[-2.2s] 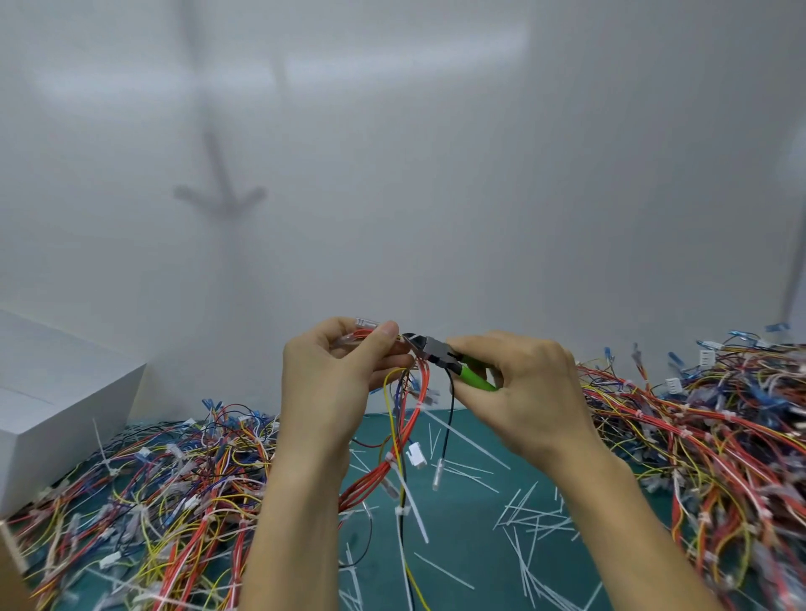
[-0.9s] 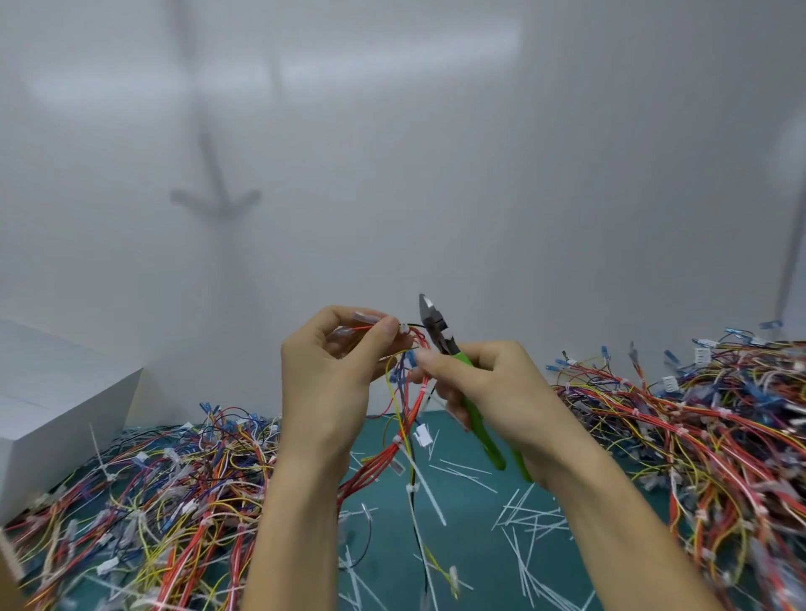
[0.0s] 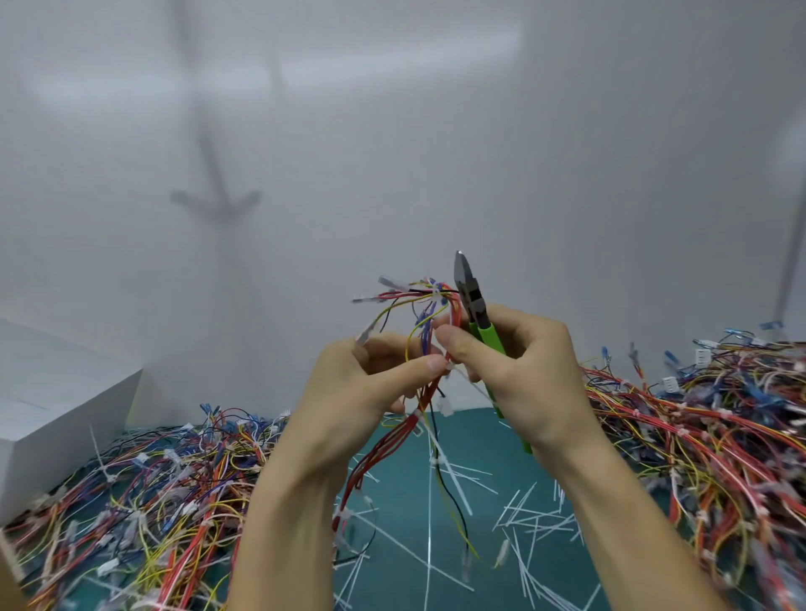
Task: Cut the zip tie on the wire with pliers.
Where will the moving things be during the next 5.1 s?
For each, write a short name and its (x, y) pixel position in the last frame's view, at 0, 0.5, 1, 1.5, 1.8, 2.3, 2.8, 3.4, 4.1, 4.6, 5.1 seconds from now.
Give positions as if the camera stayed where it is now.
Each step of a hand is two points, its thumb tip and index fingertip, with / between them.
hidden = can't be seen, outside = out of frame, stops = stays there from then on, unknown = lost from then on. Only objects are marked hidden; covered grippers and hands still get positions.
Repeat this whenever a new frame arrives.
green-handled cutting pliers: (485, 331) (476, 337) (481, 357) (452, 378) (443, 372) (445, 371) (448, 370) (450, 373) stops
multicolored wire harness: (435, 378) (410, 384) (370, 378) (371, 379) (378, 380) (383, 380) (387, 380) (385, 379) (383, 378) stops
left hand: (440, 364)/(438, 368) (434, 357)/(421, 347) (376, 328)/(359, 324) (379, 325)/(361, 320) (388, 328)/(370, 323) (392, 329)/(377, 322) (399, 331)/(384, 327) (402, 338)/(387, 332) (402, 342)/(388, 337) (403, 341)/(393, 338) (401, 339)/(386, 333)
right hand: (438, 329)/(436, 333) (428, 334)/(429, 327) (441, 351)/(455, 377) (409, 373)/(450, 403) (400, 359)/(440, 398) (403, 355)/(433, 395) (405, 353)/(437, 392) (409, 359)/(443, 399) (410, 360)/(447, 403) (414, 363)/(443, 410) (405, 367)/(446, 418)

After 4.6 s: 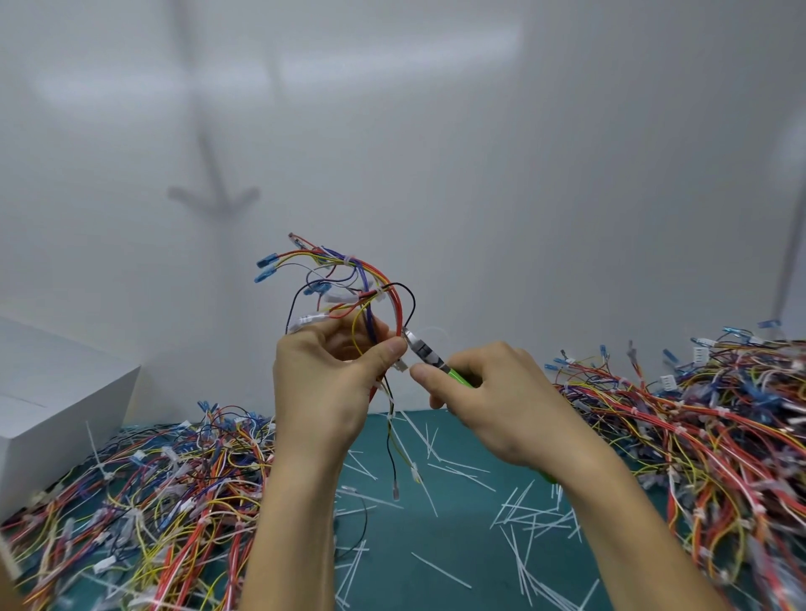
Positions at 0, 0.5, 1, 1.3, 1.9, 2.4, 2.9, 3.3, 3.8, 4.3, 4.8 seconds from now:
green-handled cutting pliers: (452, 373) (451, 374) (517, 364) (487, 344) (501, 335) (530, 331) (489, 339) (468, 349) (450, 365) stops
multicolored wire harness: (383, 365) (382, 370) (388, 387) (410, 386) (424, 393) (398, 382) (400, 387) (380, 363) (369, 357) (369, 352) (368, 349)
left hand: (401, 338)/(391, 335) (399, 336)/(384, 330) (364, 318)/(386, 326) (403, 351)/(400, 327) (448, 351)/(446, 339) (411, 358)/(416, 349) (441, 350)/(424, 332) (416, 339)/(398, 318) (398, 330)/(379, 312) (407, 336)/(385, 313) (408, 334)/(383, 309)
right hand: (412, 360)/(441, 408) (403, 364)/(444, 416) (527, 374)/(526, 362) (434, 337)/(464, 375) (454, 332)/(468, 354) (487, 336)/(486, 348) (442, 350)/(440, 350) (423, 335)/(434, 362) (418, 357)/(443, 398) (422, 357)/(445, 402) (422, 356)/(445, 407)

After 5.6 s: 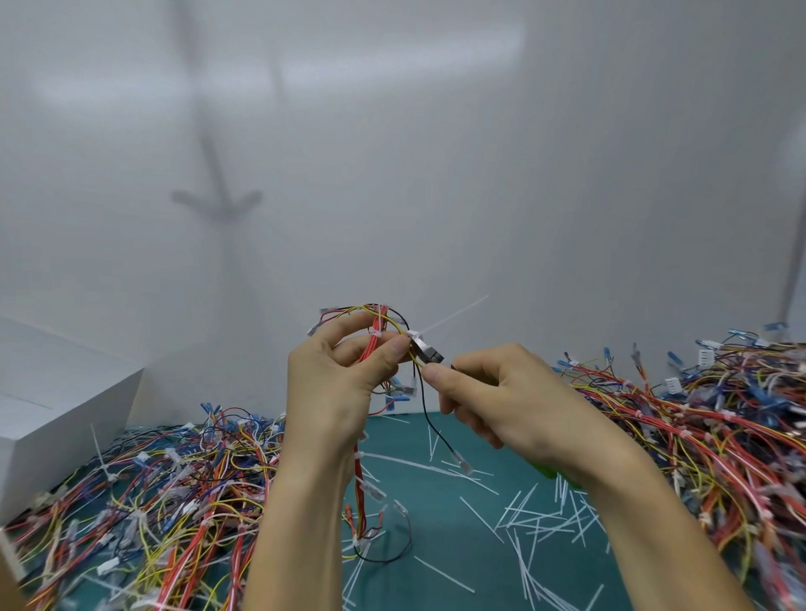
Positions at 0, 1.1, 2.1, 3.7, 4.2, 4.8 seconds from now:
green-handled cutting pliers: (442, 362) (441, 361) (549, 278) (361, 453) (469, 349) (475, 358)
multicolored wire harness: (370, 353) (369, 353) (366, 372) hidden (407, 371) (418, 370)
left hand: (407, 341)/(385, 315) (408, 342)/(382, 312) (373, 344)/(393, 335) unknown
right hand: (422, 362)/(448, 413) (422, 362)/(446, 414) (541, 264)/(509, 296) (282, 474)/(327, 456) (424, 325)/(444, 369) (439, 344)/(470, 386)

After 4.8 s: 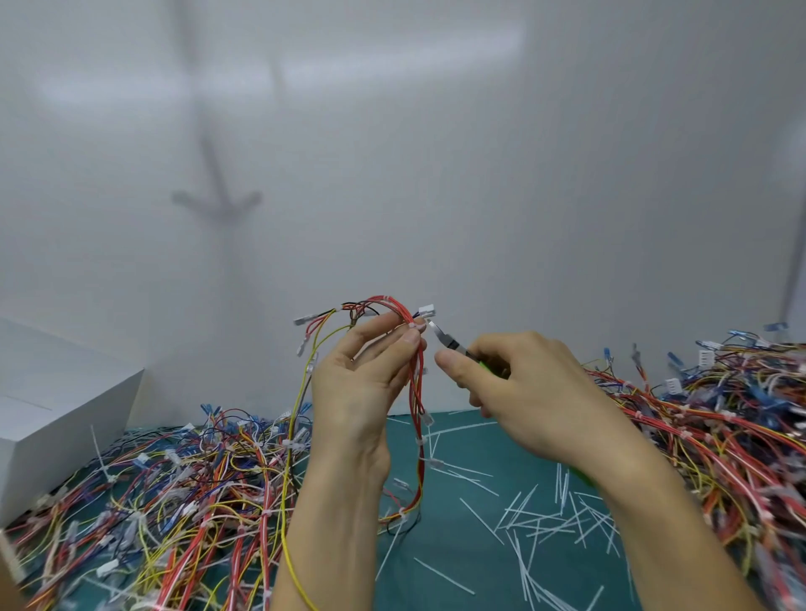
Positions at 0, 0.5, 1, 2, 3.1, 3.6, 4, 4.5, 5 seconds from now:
green-handled cutting pliers: (474, 359) (455, 352) (461, 381) (455, 381) (453, 382) (451, 381) (451, 380) (456, 373) (476, 355)
multicolored wire harness: (417, 372) (420, 373) (420, 371) (417, 371) (413, 370) (413, 368) (413, 370) (416, 371) (446, 371)
left hand: (419, 337)/(403, 314) (424, 340)/(410, 314) (423, 337)/(407, 310) (420, 336)/(404, 309) (418, 333)/(402, 306) (415, 333)/(399, 306) (414, 336)/(399, 308) (416, 334)/(402, 309) (429, 343)/(431, 296)
right hand: (438, 345)/(469, 387) (433, 344)/(463, 406) (431, 344)/(446, 412) (430, 341)/(436, 409) (426, 338)/(431, 406) (425, 337)/(430, 407) (426, 338)/(431, 408) (434, 326)/(433, 393) (423, 347)/(443, 380)

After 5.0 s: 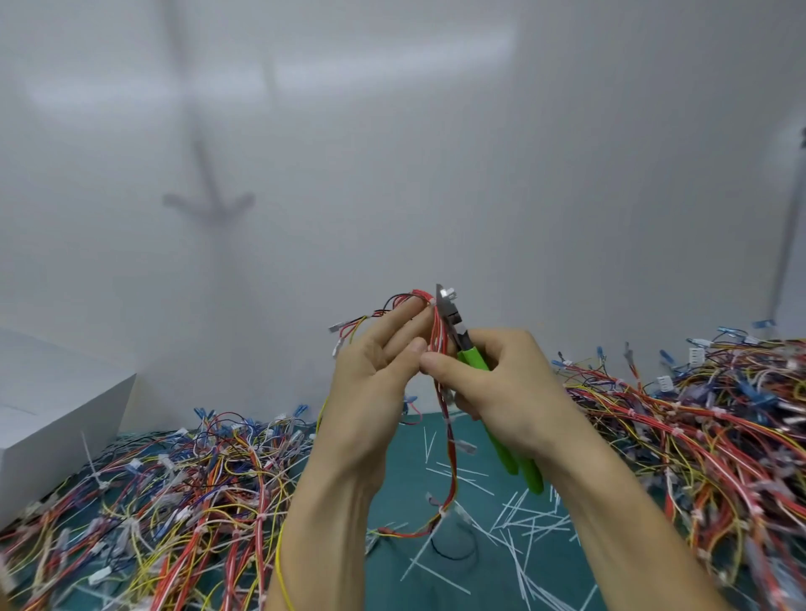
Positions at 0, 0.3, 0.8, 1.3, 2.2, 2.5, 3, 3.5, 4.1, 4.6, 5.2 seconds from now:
green-handled cutting pliers: (470, 355) (518, 335) (526, 333) (496, 343) (444, 371) (445, 365) (432, 365) stops
multicolored wire harness: (440, 372) (484, 376) (488, 376) (446, 404) (424, 383) stops
left hand: (423, 344)/(424, 297) (446, 377)/(457, 344) (452, 388)/(458, 377) (448, 383)/(447, 373) (416, 354)/(418, 346) (418, 353)/(418, 343) (404, 361)/(404, 343) (408, 357)/(408, 338) (412, 360)/(412, 339) stops
right hand: (417, 348)/(437, 381) (472, 322)/(472, 349) (475, 320)/(469, 342) (448, 321)/(448, 348) (431, 368)/(455, 414) (431, 360)/(461, 413) (417, 365)/(454, 408) (422, 360)/(455, 409) (422, 363)/(458, 405) (421, 363)/(456, 410) (422, 361)/(457, 420)

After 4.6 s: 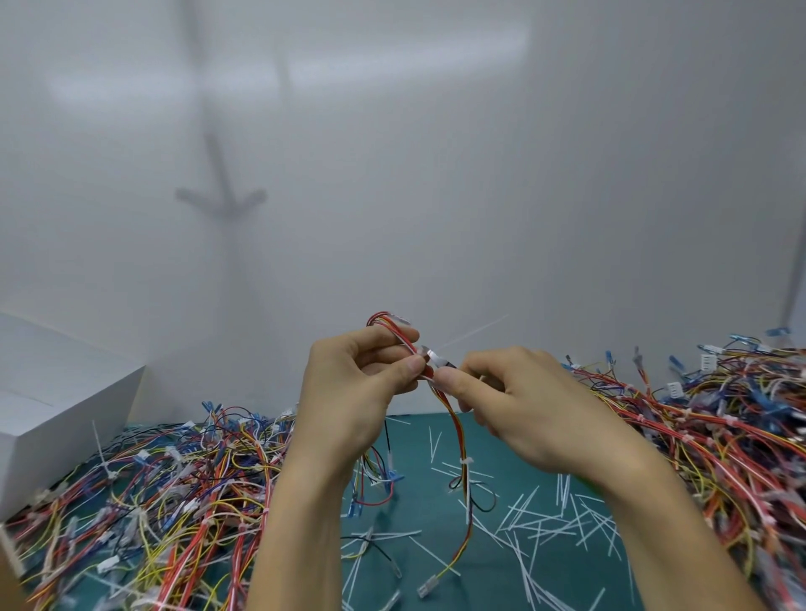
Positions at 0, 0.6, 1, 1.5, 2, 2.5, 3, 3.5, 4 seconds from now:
green-handled cutting pliers: (448, 364) (449, 365) (450, 365) (464, 390) (465, 390) (491, 372) (495, 371) (511, 345) (489, 384)
multicolored wire harness: (435, 384) (432, 385) (433, 385) (432, 381) (434, 381) (448, 381) (444, 375) (472, 368) (426, 371)
left hand: (420, 362)/(422, 340) (419, 363)/(423, 335) (421, 361)/(431, 333) (421, 358)/(432, 329) (422, 359)/(433, 328) (436, 355)/(441, 330) (414, 332)/(429, 336) (462, 397)/(478, 384) (426, 359)/(427, 354)
right hand: (434, 362)/(467, 410) (435, 360)/(467, 420) (439, 364)/(471, 419) (439, 359)/(463, 419) (441, 358)/(465, 419) (464, 323)/(464, 386) (447, 381)/(455, 393) (464, 340)/(469, 353) (440, 375)/(471, 408)

